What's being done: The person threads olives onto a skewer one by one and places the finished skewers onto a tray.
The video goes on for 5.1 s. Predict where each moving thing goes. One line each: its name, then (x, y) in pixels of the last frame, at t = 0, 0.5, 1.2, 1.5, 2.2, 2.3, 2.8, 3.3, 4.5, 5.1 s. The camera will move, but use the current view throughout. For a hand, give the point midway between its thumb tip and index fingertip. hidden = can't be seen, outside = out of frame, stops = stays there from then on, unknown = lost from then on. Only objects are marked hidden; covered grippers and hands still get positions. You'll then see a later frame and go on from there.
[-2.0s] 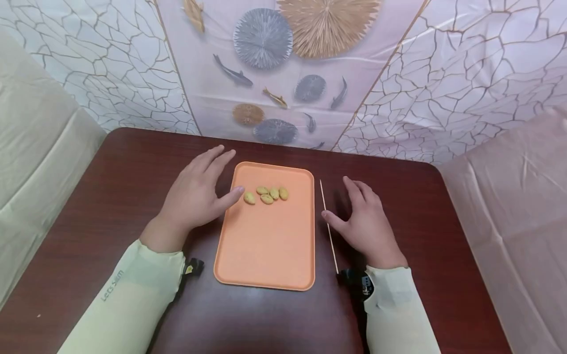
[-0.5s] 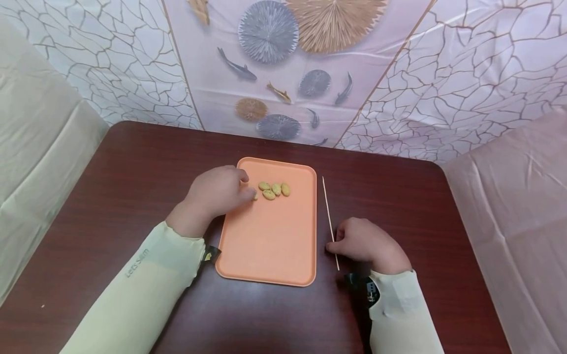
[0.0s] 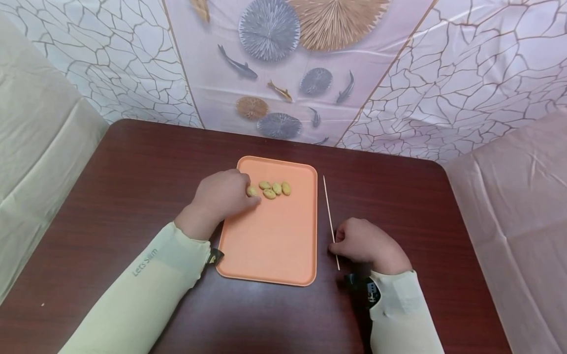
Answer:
wooden skewer: (331, 222) (330, 229) (344, 179) (316, 170) (300, 187) (296, 190) (289, 193) (290, 192) (288, 197) (284, 197)
green olive: (252, 192) (251, 192) (257, 181) (257, 181) (251, 173) (249, 173) (248, 171) stops
left hand: (256, 198) (253, 199) (266, 183) (268, 182) (260, 174) (259, 174) (257, 172) (255, 171) stops
right hand: (346, 248) (346, 249) (353, 217) (338, 210) (335, 214) (333, 216) (326, 218) (325, 216) (325, 219) (318, 220)

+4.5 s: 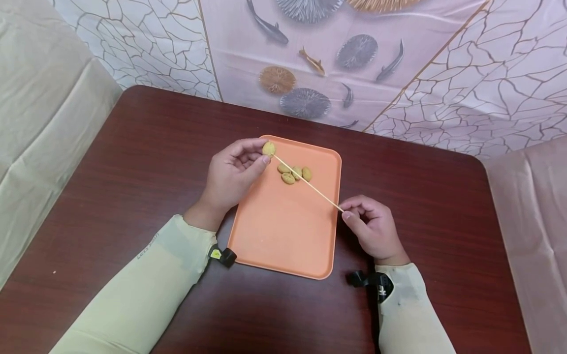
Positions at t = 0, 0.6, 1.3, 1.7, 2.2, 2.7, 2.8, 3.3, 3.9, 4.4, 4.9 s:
green olive: (268, 149) (266, 150) (268, 156) (271, 160) (283, 166) (294, 176) (296, 178) (306, 186) (314, 194) (318, 200) (321, 203)
left hand: (273, 151) (272, 152) (276, 158) (279, 162) (289, 168) (301, 177) (303, 179) (313, 188) (320, 197) (325, 202) (327, 205)
right hand: (347, 211) (339, 211) (336, 209) stops

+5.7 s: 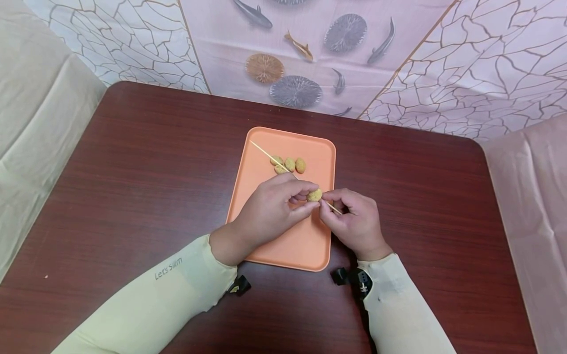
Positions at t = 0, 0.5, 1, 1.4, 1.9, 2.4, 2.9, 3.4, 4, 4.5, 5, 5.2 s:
wooden skewer: (297, 178) (297, 177) (310, 165) (315, 160) (316, 161) (314, 162) (314, 164) (311, 165) (305, 170) stops
green olive: (315, 196) (314, 194) (325, 185) (329, 181) (330, 181) (329, 182) (328, 182) (326, 184) (322, 188) stops
green olive: (280, 169) (280, 169) (280, 169) (280, 169) (280, 169) (284, 171) (276, 170) (278, 160) (266, 141) (256, 132) stops
left hand: (323, 198) (322, 197) (288, 153) (281, 163) (290, 174) (290, 174) (286, 171) (287, 161) (274, 142) (264, 131) stops
right hand: (327, 200) (327, 200) (336, 194) (339, 189) (340, 188) (339, 189) (338, 190) (338, 191) (334, 195) stops

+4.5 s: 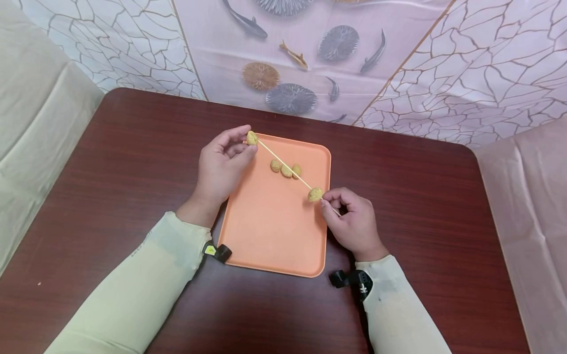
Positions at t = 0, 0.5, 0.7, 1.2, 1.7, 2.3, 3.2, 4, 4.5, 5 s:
green olive: (252, 139) (251, 137) (251, 139) (251, 142) (255, 149) (258, 153) (269, 159) (283, 168) (290, 174) (297, 181)
left hand: (259, 137) (258, 138) (259, 139) (260, 142) (261, 150) (264, 154) (275, 161) (288, 171) (295, 177) (302, 182)

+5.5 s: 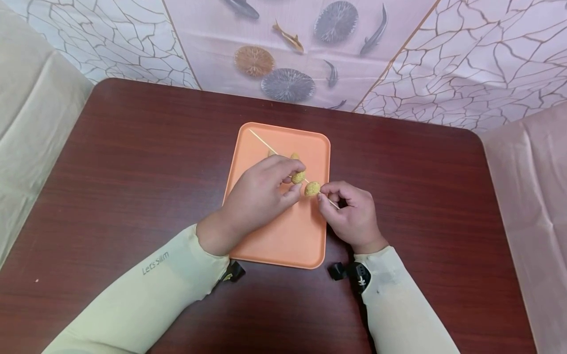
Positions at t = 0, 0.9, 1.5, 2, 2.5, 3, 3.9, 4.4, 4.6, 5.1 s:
wooden skewer: (295, 169) (294, 169) (297, 168) (309, 156) (311, 156) (310, 156) (310, 157) (303, 162) (299, 164) (293, 169)
green olive: (313, 189) (312, 189) (314, 186) (324, 176) (324, 175) (324, 175) (323, 176) (319, 180) (316, 183) (311, 186)
green olive: (299, 177) (302, 180) (303, 176) (314, 165) (315, 164) (314, 164) (314, 165) (309, 170) (306, 173) (300, 178)
green olive: (271, 153) (271, 153) (271, 153) (271, 153) (271, 153) (275, 153) (272, 139) (259, 134) (253, 131) (246, 131)
left hand: (305, 178) (307, 180) (309, 177) (291, 162) (273, 161) (276, 158) (278, 140) (268, 137) (262, 133) (256, 133)
right hand: (325, 194) (325, 194) (327, 192) (334, 184) (335, 183) (335, 183) (335, 184) (331, 187) (328, 189) (324, 192)

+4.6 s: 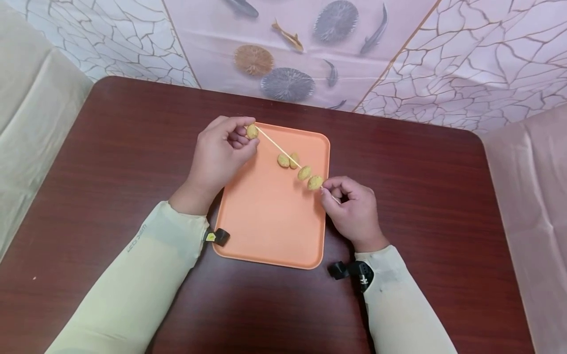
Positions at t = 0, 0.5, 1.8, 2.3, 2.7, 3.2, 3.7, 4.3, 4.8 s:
green olive: (252, 131) (245, 131) (245, 132) (246, 132) (247, 132) (250, 135) (253, 138) (255, 139) (265, 147)
left hand: (261, 133) (255, 132) (254, 132) (255, 134) (255, 132) (257, 133) (260, 137) (263, 138) (273, 146)

